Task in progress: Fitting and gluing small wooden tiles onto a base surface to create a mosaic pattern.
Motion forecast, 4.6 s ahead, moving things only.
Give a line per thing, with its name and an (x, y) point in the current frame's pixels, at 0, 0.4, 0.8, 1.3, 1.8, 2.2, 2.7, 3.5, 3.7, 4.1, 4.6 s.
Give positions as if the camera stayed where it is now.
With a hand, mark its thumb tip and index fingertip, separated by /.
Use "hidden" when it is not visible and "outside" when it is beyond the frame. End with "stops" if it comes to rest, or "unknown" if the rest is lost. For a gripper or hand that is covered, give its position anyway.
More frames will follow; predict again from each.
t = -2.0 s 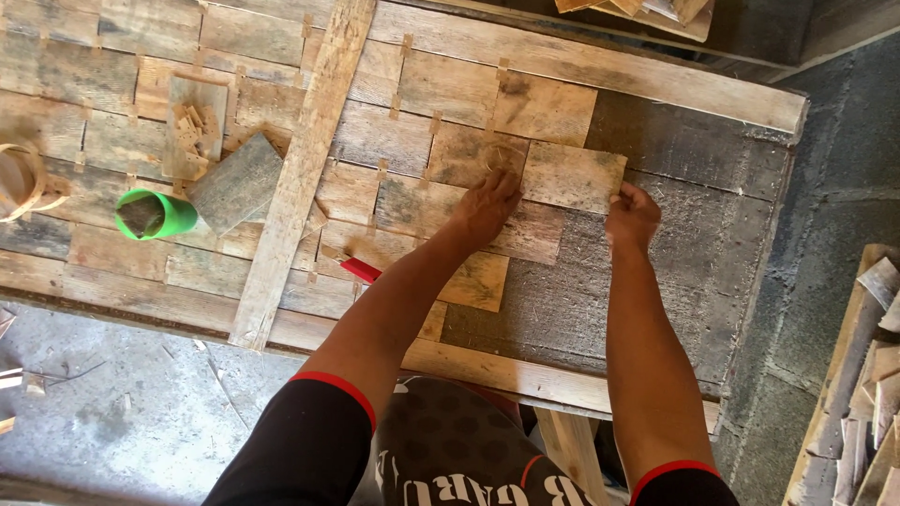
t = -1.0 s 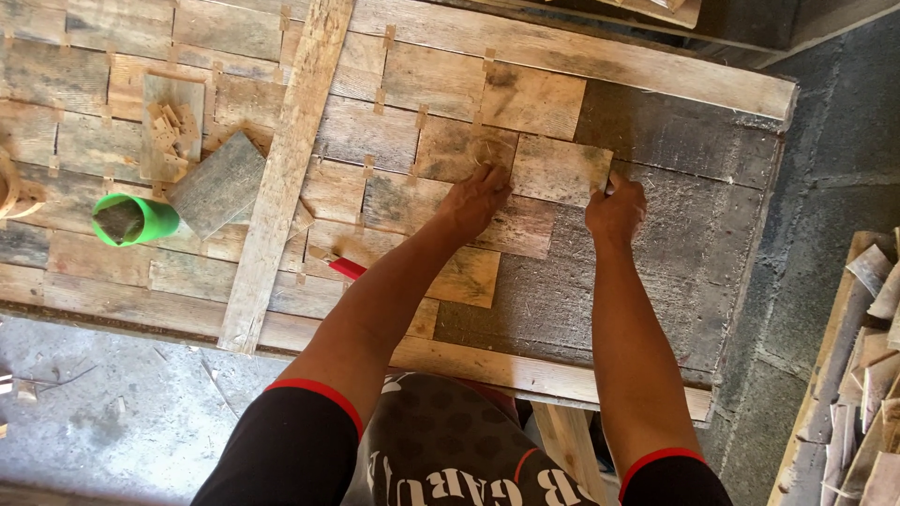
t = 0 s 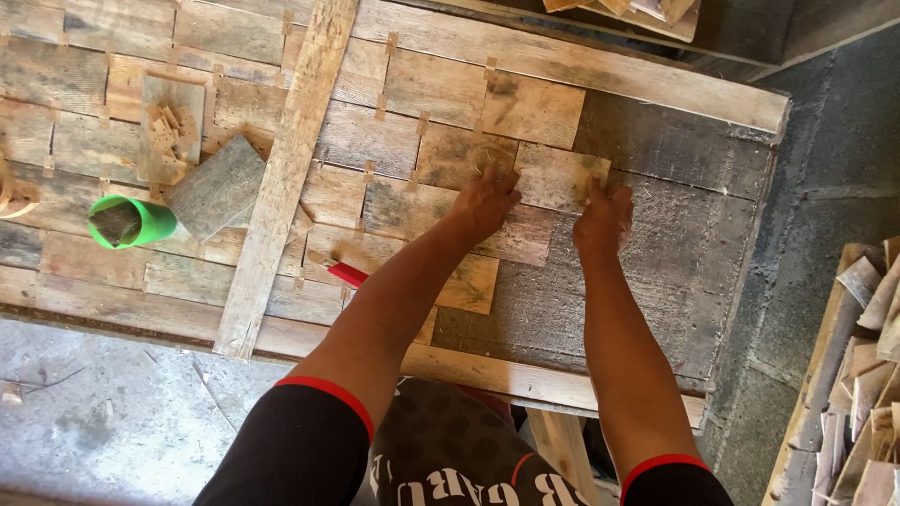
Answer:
grey-green wooden tile: (218, 188) (218, 188) (218, 188) (218, 188) (241, 164) (197, 120) (348, 221) (540, 286) (542, 279) (540, 272) (535, 272)
left hand: (497, 209)/(517, 192) (497, 209)/(519, 189) (496, 202)/(526, 173) (259, 218)/(257, 169) (238, 212)/(193, 135) (224, 172)/(121, 103) (306, 217)/(333, 218) (445, 307)/(460, 296) (464, 313)/(472, 298) (468, 315)/(477, 298) (470, 317)/(481, 301)
right hand: (593, 202)/(594, 173) (597, 216)/(600, 180) (574, 300)/(604, 276) (535, 326)/(567, 303) (519, 328)/(554, 304) (514, 329)/(549, 307) (503, 312)/(514, 295) (578, 315)/(580, 309) (579, 308)/(581, 302) (575, 305)/(578, 299) (567, 306)/(579, 300)

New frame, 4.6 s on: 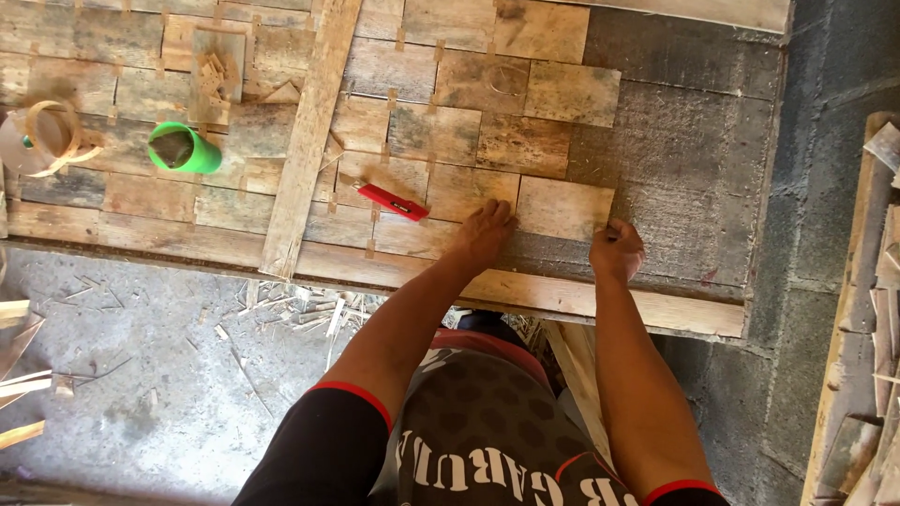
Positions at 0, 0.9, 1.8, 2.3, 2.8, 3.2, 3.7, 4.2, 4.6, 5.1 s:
grey-green wooden tile: (564, 208) (590, 214) (565, 204) stops
right hand: (600, 229)/(612, 224) (569, 234)/(585, 221) (552, 231)/(605, 208) (549, 226)/(600, 205) (547, 228)/(596, 206) (548, 227)/(597, 205) (550, 227)/(598, 205) (557, 228)/(595, 206) (605, 237)/(604, 203) (601, 222)/(607, 203)

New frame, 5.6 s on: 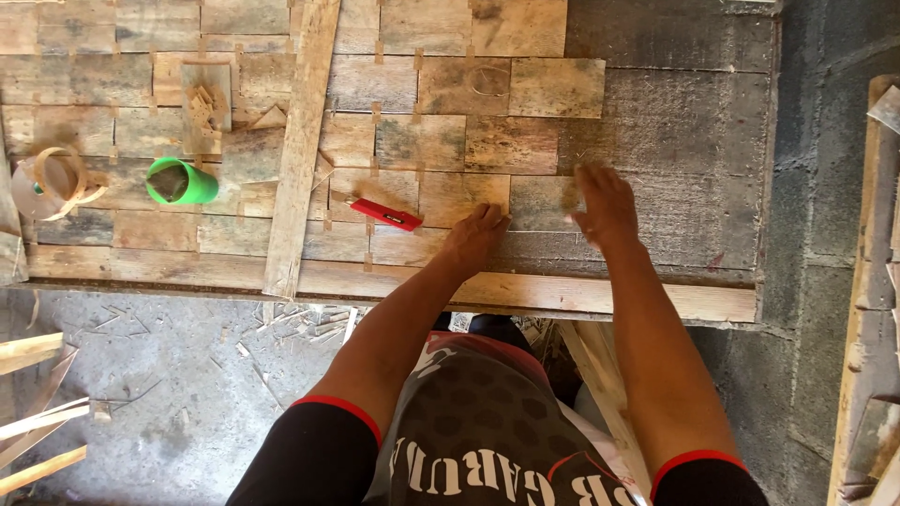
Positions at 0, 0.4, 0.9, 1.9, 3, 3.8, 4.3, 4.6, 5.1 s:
grey-green wooden tile: (553, 204) (550, 221) (589, 195) (558, 201) (554, 200) (556, 203) (554, 206) (551, 207) (564, 211)
right hand: (568, 213)/(581, 161) (569, 219)/(566, 193) (578, 223)/(581, 215) (544, 226)/(546, 229) (580, 230)/(583, 231) (580, 239)/(601, 219) (579, 242)/(598, 223) (578, 245)/(601, 222) (579, 250)/(618, 210)

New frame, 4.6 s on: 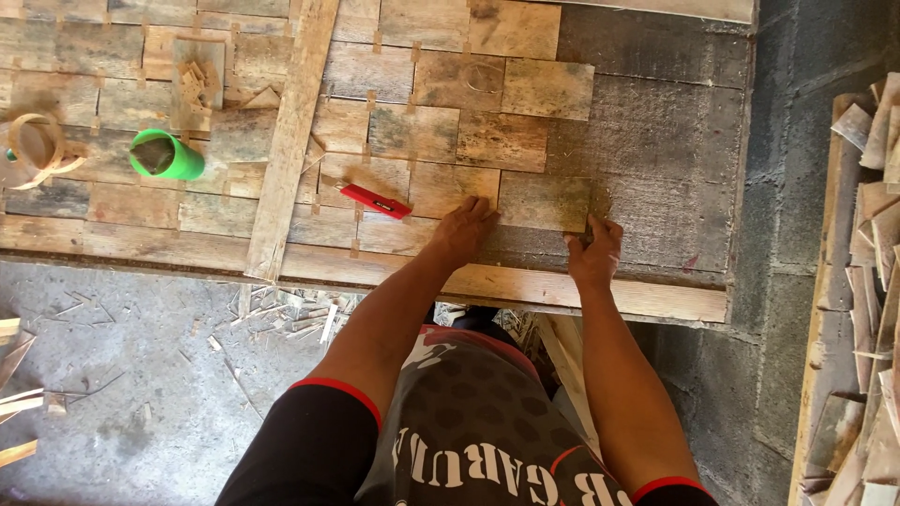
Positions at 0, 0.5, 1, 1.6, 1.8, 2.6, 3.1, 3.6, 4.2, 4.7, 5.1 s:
grey-green wooden tile: (543, 201) (560, 212) stops
tan wooden tile with dark stains: (243, 135) (243, 135) (243, 135) (243, 135) (246, 135) (243, 73) (518, 182) (619, 161) (609, 159) stops
left hand: (484, 232)/(497, 210) (481, 230)/(498, 201) (328, 166)/(326, 152) (258, 172)/(267, 105) (259, 162)/(258, 97) (252, 118)/(231, 24) (484, 196)/(517, 133) (531, 188)/(538, 178) (544, 183)/(548, 172) (543, 183)/(554, 171) (546, 180)/(557, 168)
right hand: (568, 237)/(591, 216) (569, 242)/(608, 203) (584, 251)/(624, 224) (540, 259)/(577, 228) (533, 261)/(571, 233) (499, 238)/(512, 217) (535, 207)/(539, 187) (657, 179)/(661, 161) (645, 173)/(649, 157) stops

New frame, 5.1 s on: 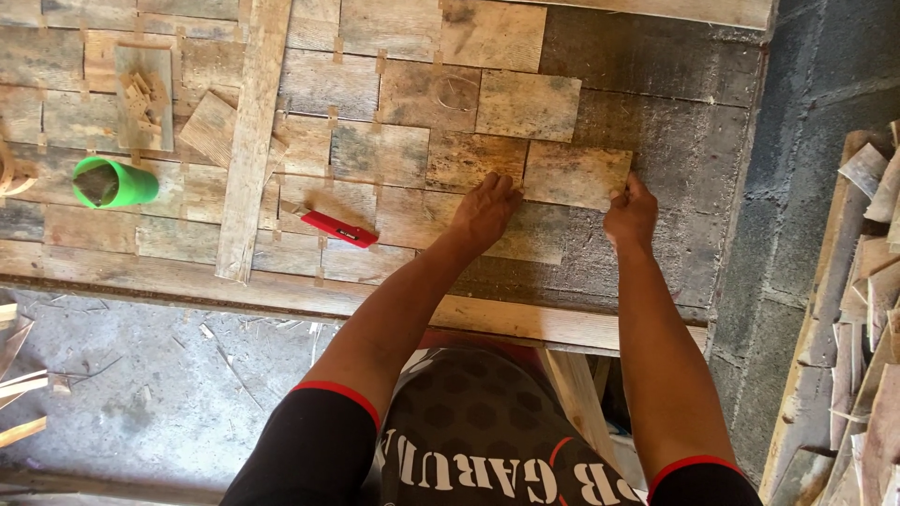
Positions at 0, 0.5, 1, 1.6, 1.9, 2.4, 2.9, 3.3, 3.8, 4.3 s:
left hand: (504, 206)/(519, 191) (498, 207)/(518, 193) (501, 213)/(516, 194) (500, 210)/(515, 196) (501, 212)/(518, 194) (498, 213)/(520, 195) (507, 208)/(534, 188) (509, 211)/(530, 187) (496, 198)/(523, 158) (210, 158)/(181, 120)
right hand: (615, 194)/(628, 172) (615, 193)/(624, 170) (614, 193)/(630, 173) (606, 195)/(626, 170) (605, 194)/(624, 171) (604, 192)/(622, 165) (601, 196)/(621, 168) (613, 201)/(606, 185) (588, 223)/(576, 186) (565, 224)/(573, 186)

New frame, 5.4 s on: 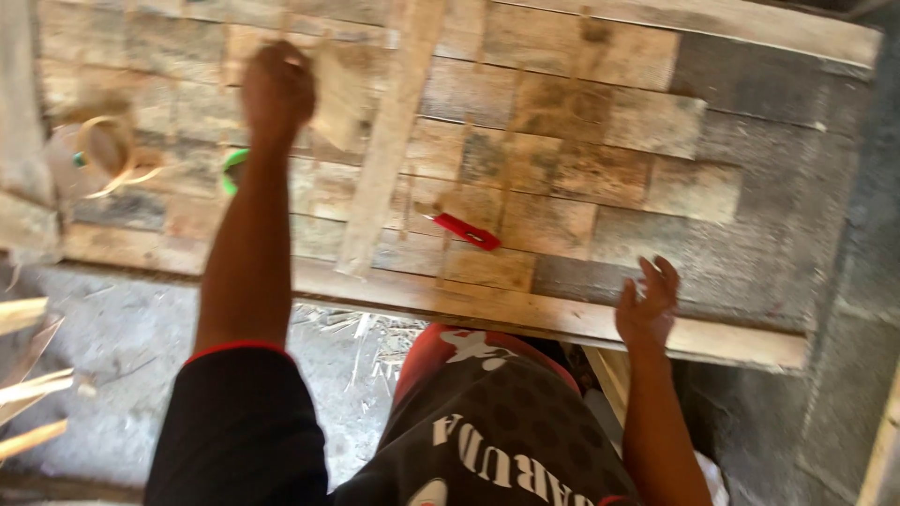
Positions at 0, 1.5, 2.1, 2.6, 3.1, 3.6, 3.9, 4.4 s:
light orange wooden tile: (337, 96) (768, 91) (741, 62) (743, 61) (770, 68) (713, 134) (667, 214) (632, 267)
left hand: (299, 65)/(300, 64) (677, 92)/(697, 56) (676, 55)/(701, 22) (675, 53)/(706, 16) (685, 51)/(720, 6) (670, 142)/(665, 126) (623, 222)/(617, 208) (575, 337)/(581, 323)
right hand: (631, 282)/(643, 261) (815, 120)/(821, 106) (789, 84)/(792, 71) (789, 79)/(792, 67) (805, 105)/(810, 97) (746, 178)/(750, 176) (715, 237)/(714, 224) (676, 291)/(682, 274)

